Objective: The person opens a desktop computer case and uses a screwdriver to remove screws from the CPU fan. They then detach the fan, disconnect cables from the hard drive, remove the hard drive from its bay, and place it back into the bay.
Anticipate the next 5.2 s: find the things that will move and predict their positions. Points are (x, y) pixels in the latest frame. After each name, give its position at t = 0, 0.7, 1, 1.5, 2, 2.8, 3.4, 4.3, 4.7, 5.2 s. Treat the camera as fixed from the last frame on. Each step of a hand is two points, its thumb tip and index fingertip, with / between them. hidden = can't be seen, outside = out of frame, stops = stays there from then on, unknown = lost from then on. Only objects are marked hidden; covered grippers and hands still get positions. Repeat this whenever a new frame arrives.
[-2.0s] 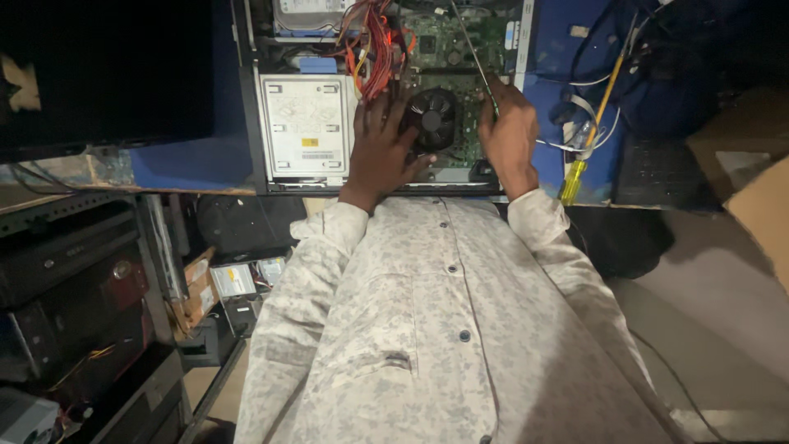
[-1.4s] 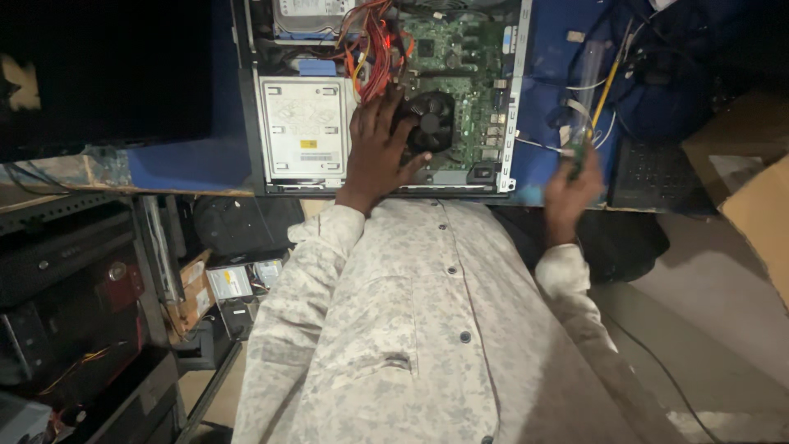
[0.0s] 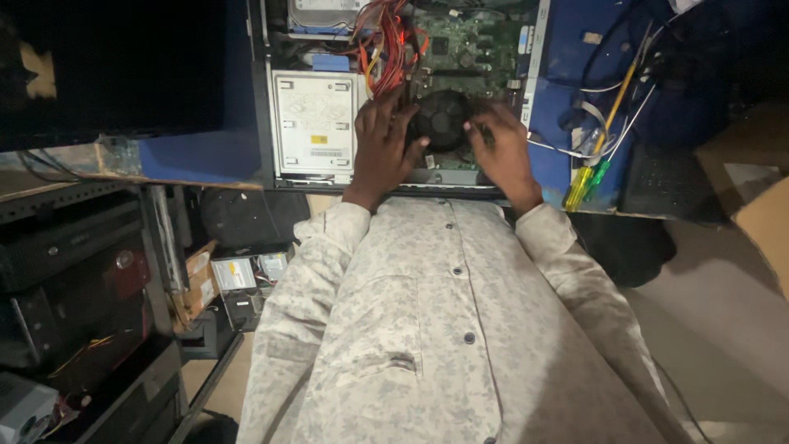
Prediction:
right hand: (468, 126)/(473, 118) (468, 125)/(472, 121) (519, 86)/(518, 82) (539, 11)/outside outside (412, 46)/(410, 41) (420, 70)/(411, 62) (412, 94)/(407, 88) (410, 89)/(401, 78) (413, 90)/(409, 86)

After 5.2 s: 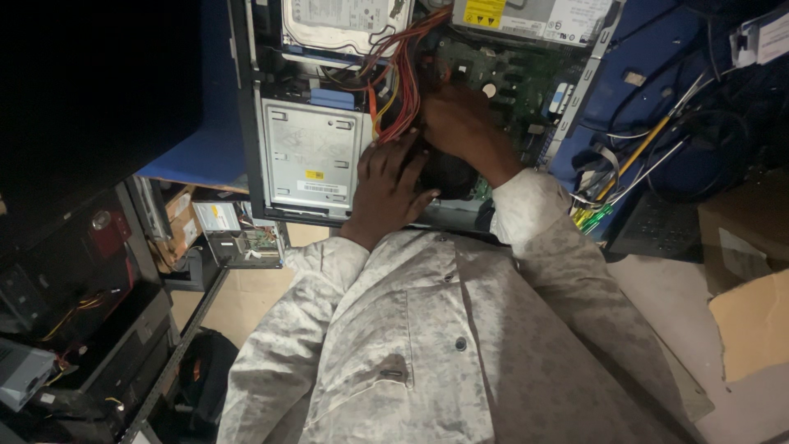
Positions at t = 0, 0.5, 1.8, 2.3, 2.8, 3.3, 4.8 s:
left hand: (437, 191)/(422, 151) (436, 191)/(421, 154) (425, 179)/(416, 150) stops
right hand: (428, 124)/(424, 116) (427, 117)/(419, 95) (475, 173)/(472, 158) (454, 179)/(455, 166) stops

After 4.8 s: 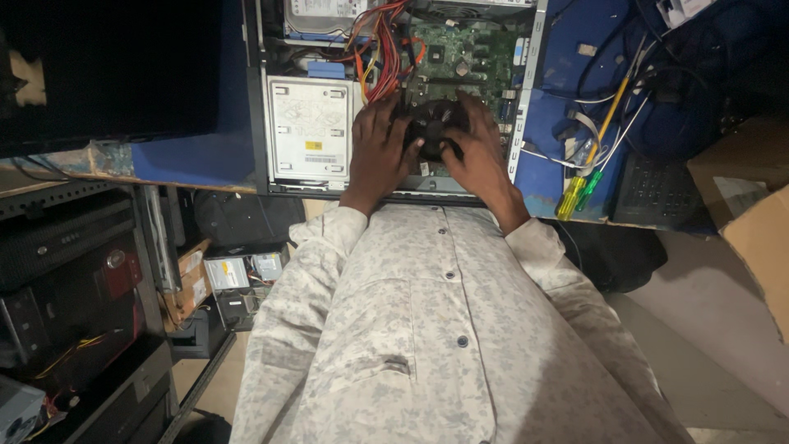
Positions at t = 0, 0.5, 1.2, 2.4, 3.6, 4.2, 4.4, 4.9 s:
right hand: (445, 148)/(443, 136) (449, 143)/(452, 149) (445, 152)/(440, 137) (447, 149)/(444, 135) (459, 130)/(462, 131) (445, 150)/(441, 133) stops

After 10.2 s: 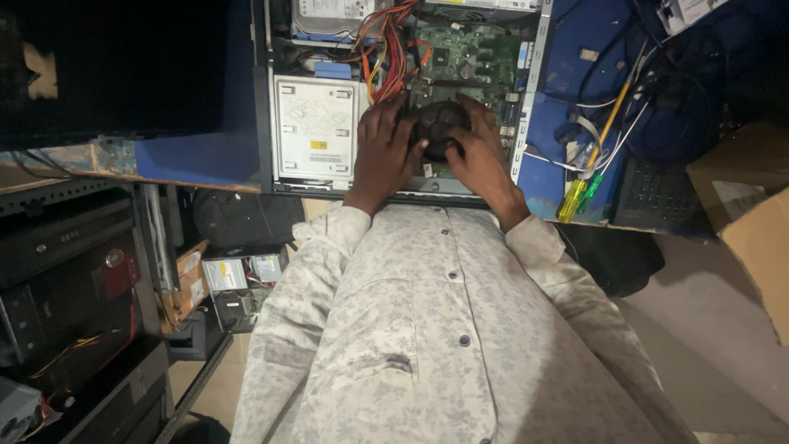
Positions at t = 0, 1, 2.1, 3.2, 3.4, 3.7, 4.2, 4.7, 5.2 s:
hard drive in blue caddy: (330, 16) (330, 16) (330, 16) (341, 20) (341, 18) (346, 11) outside outside (369, 35)
bundle of red and orange power cables: (386, 53) (406, 54) (411, 67) (405, 60) (405, 60) (405, 60) (405, 60) (408, 60) hidden
left hand: (425, 142)/(413, 116) (414, 92)/(390, 39) (418, 103)/(403, 65) (326, 50)/(336, 37) (323, 46)/(331, 35) (316, 38)/(326, 14) (332, 17)/(327, 6) (326, 20)/(327, 6) (350, 100)/(368, 69)
right hand: (452, 149)/(444, 136) (465, 131)/(458, 112) (457, 133)/(452, 119) (457, 138)/(452, 123) (458, 135)/(453, 123) (453, 139)/(452, 126) (440, 104)/(453, 64) (394, 84)/(404, 61) (409, 63)/(408, 48)

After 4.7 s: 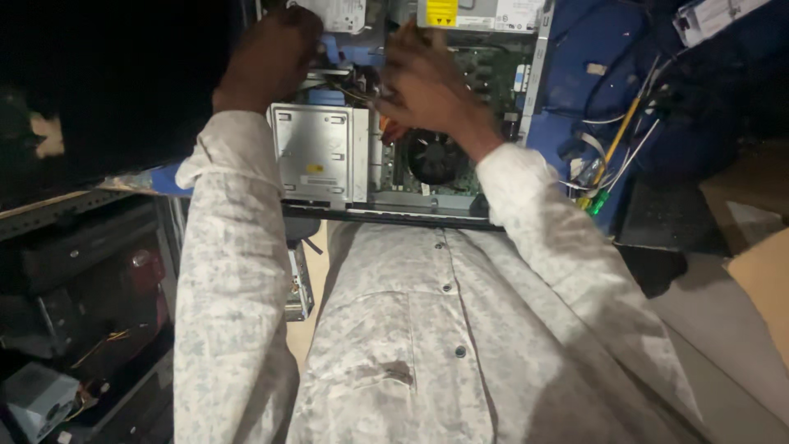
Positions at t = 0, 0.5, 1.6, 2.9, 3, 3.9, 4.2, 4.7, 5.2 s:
hard drive in blue caddy: (335, 17) (347, 71) (330, 233) (289, 137) (293, 138) (295, 138) (299, 138) (289, 146) (296, 155)
bundle of red and orange power cables: (393, 84) hidden (394, 82) (383, 61) (385, 62) (389, 63) (392, 62) (388, 63) (386, 68)
left hand: (312, 46)/(312, 33) (326, 139)/(340, 113) (309, 237)/(312, 220) (266, 140)/(250, 120) (271, 141)/(252, 122) (274, 145)/(252, 130) (276, 143)/(255, 127) (263, 147)/(254, 126) (267, 148)/(265, 119)
right hand: (380, 107)/(390, 83) (389, 94)/(391, 74) (436, 94)/(431, 83) (344, 126)/(347, 120) (345, 126)/(350, 121) (348, 123)/(355, 120) (349, 126)/(356, 122) (356, 112)/(344, 113) (360, 140)/(350, 127)

